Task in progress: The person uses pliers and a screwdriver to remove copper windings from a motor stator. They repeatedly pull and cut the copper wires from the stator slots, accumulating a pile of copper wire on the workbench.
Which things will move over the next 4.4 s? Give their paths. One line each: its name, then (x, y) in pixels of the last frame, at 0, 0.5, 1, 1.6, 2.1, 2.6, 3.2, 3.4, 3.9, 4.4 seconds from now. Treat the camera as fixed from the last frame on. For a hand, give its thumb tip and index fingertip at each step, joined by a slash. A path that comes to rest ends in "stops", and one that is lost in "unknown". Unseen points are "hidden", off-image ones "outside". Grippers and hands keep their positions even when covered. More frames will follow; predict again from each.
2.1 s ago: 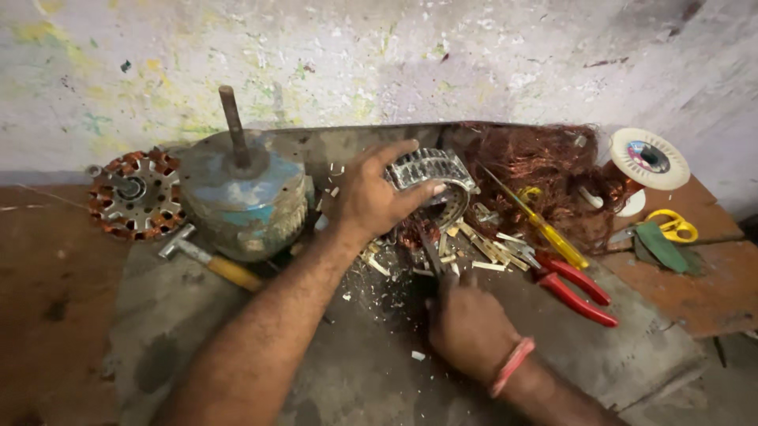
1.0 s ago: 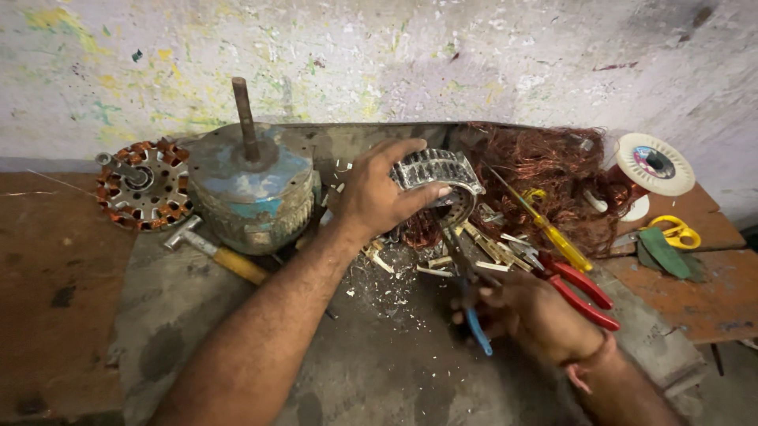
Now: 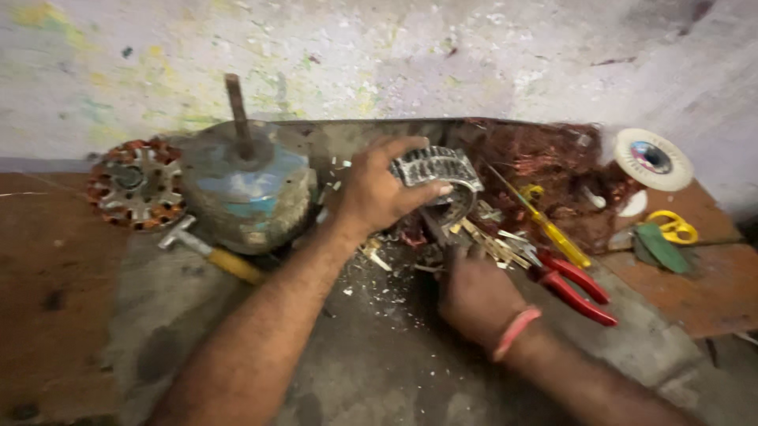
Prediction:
blue-handled long-nose pliers: (448, 254) (456, 262) (451, 256) (456, 262) (431, 283) (433, 289) (452, 286) (455, 283) (434, 301) (506, 258)
left hand: (443, 195)/(424, 145) (444, 195)/(424, 144) (446, 178)/(414, 138) (435, 190)/(420, 147) (443, 187)/(417, 142) (442, 188)/(416, 139) (443, 192)/(417, 144) (443, 193)/(416, 144) (443, 186)/(418, 141) (441, 169)/(405, 132)
right hand: (446, 280)/(455, 259) (454, 265)/(464, 249) (468, 243)/(445, 253) (454, 288)/(461, 269) (415, 300)/(423, 302) (446, 312)/(428, 306) (470, 306)/(451, 301) (469, 289)/(452, 292) (437, 315)/(425, 310) (483, 279)/(511, 263)

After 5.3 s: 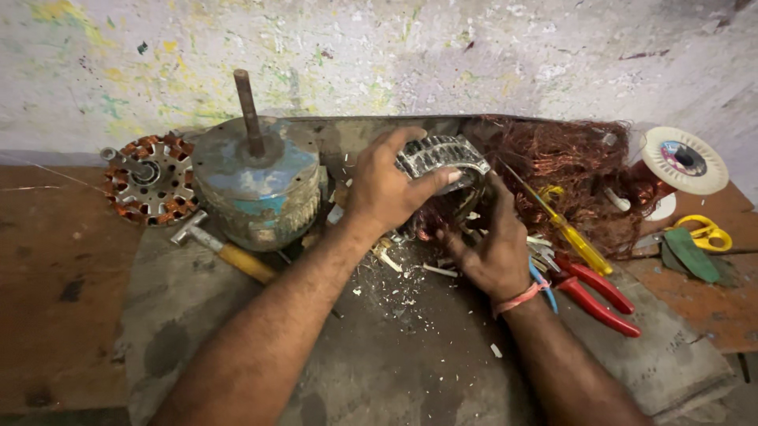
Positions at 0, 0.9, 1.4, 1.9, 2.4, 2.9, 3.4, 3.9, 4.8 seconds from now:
blue-handled long-nose pliers: (534, 272) (534, 272) (534, 272) (520, 263) (514, 278) (467, 255) (458, 249) stops
right hand: (442, 232)/(490, 171) (440, 220)/(511, 161) (460, 207)/(503, 163) (501, 290)/(534, 278) (499, 301)/(524, 299) (467, 284)/(479, 286) (461, 238)/(455, 255) (468, 273)/(467, 269) (459, 258)/(456, 271)

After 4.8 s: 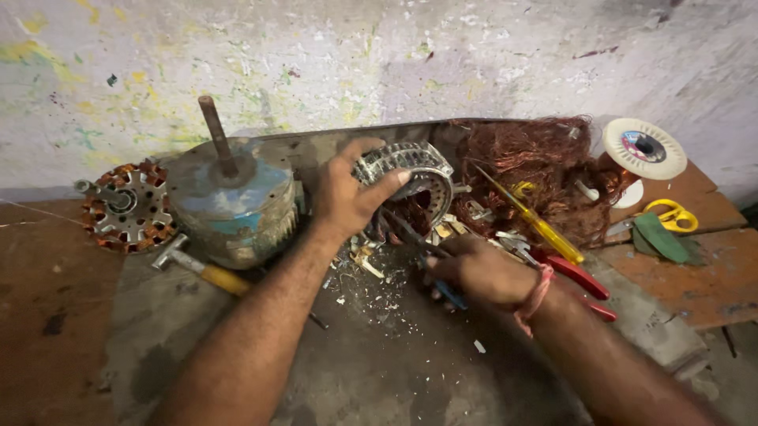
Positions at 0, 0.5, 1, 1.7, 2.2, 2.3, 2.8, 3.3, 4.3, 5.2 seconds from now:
blue-handled long-nose pliers: (429, 252) (428, 260) (426, 266) (422, 256) (422, 262) (427, 249) (418, 256) (427, 260) (430, 268) (451, 252)
left hand: (404, 179)/(383, 147) (393, 174)/(375, 148) (409, 187)/(392, 147) (409, 190)/(392, 150) (397, 177)/(379, 147) (405, 179)/(382, 148) (402, 186)/(386, 157) (408, 191)/(388, 148) (401, 194)/(389, 161) (412, 184)/(381, 146)
right hand: (430, 261)/(430, 274) (434, 254)/(436, 279) (430, 284)/(426, 282) (413, 262)/(417, 272) (426, 258)/(420, 267) (434, 269)/(435, 270) (421, 243)/(419, 262) (419, 276)/(428, 275) (435, 263)/(429, 272) (451, 286)/(466, 263)

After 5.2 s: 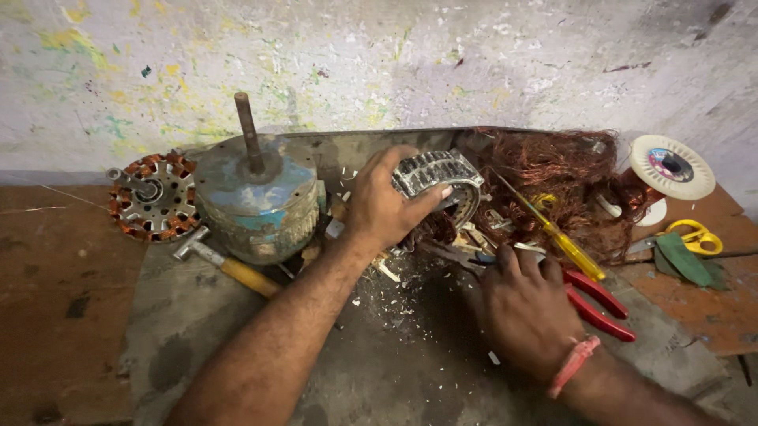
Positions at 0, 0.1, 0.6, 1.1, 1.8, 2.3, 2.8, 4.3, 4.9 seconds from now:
blue-handled long-nose pliers: (480, 262) (481, 259) (473, 267) (477, 262) (473, 265) (476, 270) (477, 237) (446, 309) (446, 311)
left hand: (443, 190)/(412, 149) (444, 190)/(412, 149) (443, 190)/(413, 150) (445, 191)/(414, 149) (447, 190)/(413, 148) (437, 191)/(419, 156) (421, 167)/(403, 141) (435, 192)/(412, 156) (437, 190)/(413, 155)
right hand: (476, 296)/(492, 273) (475, 295)/(492, 272) (471, 291)/(488, 281) (477, 296)/(492, 278) (473, 295)/(489, 270) (465, 291)/(474, 279) (492, 260)/(486, 238) (474, 305)/(440, 328) (481, 324)/(441, 327)

